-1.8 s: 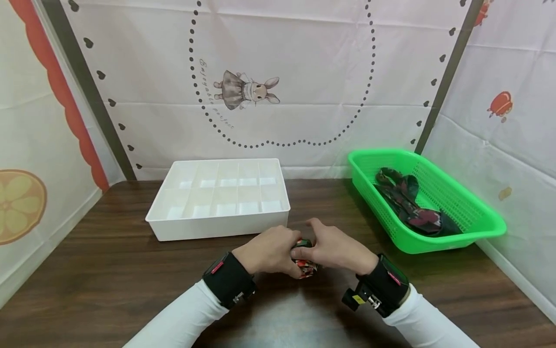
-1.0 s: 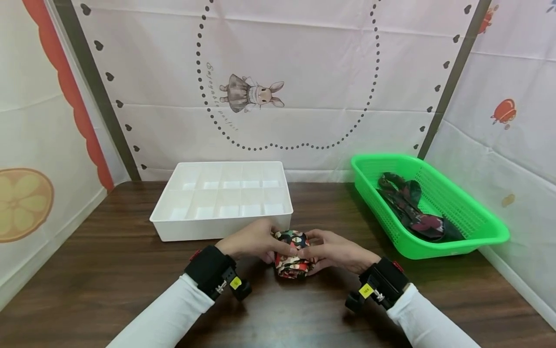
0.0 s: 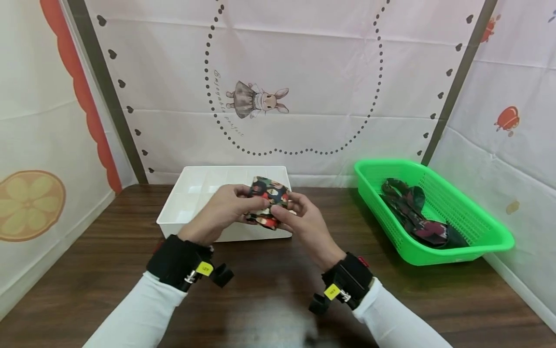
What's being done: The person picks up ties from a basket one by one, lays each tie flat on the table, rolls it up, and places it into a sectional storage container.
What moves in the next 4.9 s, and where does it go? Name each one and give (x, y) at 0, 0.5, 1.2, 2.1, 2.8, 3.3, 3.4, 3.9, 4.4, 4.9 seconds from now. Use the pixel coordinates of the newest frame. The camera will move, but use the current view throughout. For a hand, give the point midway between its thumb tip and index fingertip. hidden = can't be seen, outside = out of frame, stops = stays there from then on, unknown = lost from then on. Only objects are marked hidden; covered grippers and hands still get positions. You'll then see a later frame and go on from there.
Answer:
rolled multicolored patterned tie: (268, 203) (190, 180) (183, 198) (189, 204) (185, 206) stops
dark maroon patterned tie: (421, 221) (421, 221) (421, 221) (421, 221) (421, 221) (421, 221) (421, 221) (421, 221) (421, 221) (395, 190)
left hand: (254, 199) (175, 177) (171, 202) (174, 208) (169, 205) (170, 196) (176, 195) (243, 207) (252, 225) (250, 225)
right hand: (268, 198) (236, 205) (223, 241) (221, 251) (221, 252) (222, 252) (224, 251) (294, 194) (389, 185) (397, 202)

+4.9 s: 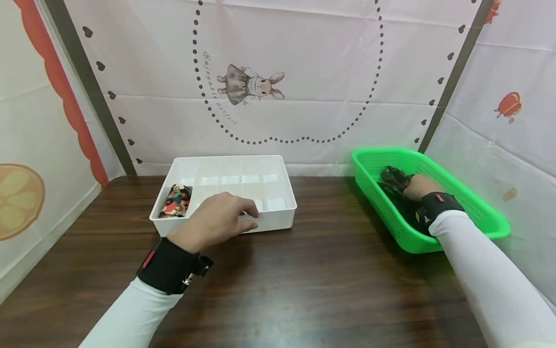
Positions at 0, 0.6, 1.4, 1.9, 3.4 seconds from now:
dark maroon patterned tie: (400, 189) (381, 170) (299, 216) (283, 223) (253, 277)
left hand: (246, 221) (247, 214) (276, 208) (246, 224) (147, 219)
right hand: (395, 193) (371, 130) (312, 142) (337, 162) (339, 277)

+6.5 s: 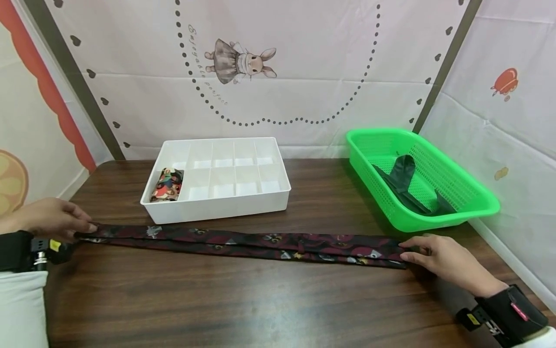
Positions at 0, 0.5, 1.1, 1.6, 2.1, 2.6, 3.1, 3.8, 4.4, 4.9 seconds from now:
dark maroon patterned tie: (252, 246) (257, 246) (287, 253) (304, 262) (351, 262) (353, 264) (347, 267) (351, 267) stops
right hand: (387, 252) (384, 245) (341, 258) (282, 242) (230, 259) (202, 243) (187, 250) (183, 247) (186, 244) (186, 243)

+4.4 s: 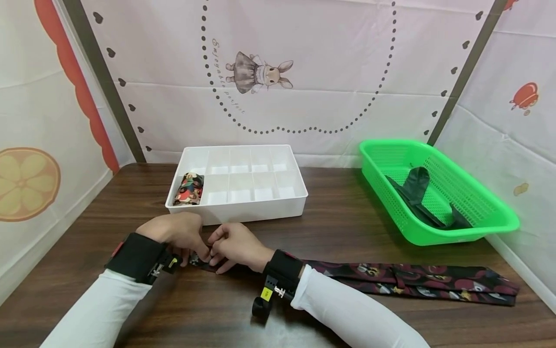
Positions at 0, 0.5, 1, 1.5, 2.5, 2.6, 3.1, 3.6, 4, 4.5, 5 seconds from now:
dark maroon patterned tie: (365, 276) (365, 276) (365, 276) (371, 277) (371, 276) (371, 276) (371, 277) stops
left hand: (191, 256) (193, 256) (193, 255) (207, 254) (217, 248) (219, 247) (216, 250) (220, 255) (219, 257) (222, 260) (226, 259)
right hand: (201, 245) (201, 243) (196, 246) (205, 251) (208, 245) (209, 246) (211, 247) (218, 252) (223, 252) (226, 251) (229, 252)

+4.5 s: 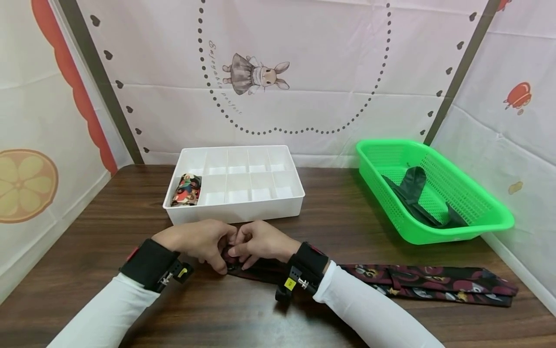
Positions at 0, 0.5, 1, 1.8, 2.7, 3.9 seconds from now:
left hand: (219, 260) (223, 259) (226, 259) (231, 259) (236, 261) (249, 266)
right hand: (223, 251) (226, 252) (228, 256) (238, 253) (239, 247) (250, 247)

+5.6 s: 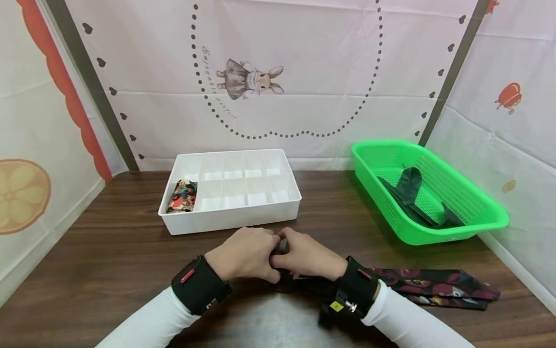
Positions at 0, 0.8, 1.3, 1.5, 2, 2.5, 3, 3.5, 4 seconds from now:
dark maroon patterned tie: (387, 280) (388, 281) (397, 280) (394, 278) (391, 275) (387, 276) (335, 277) (321, 274) (306, 280)

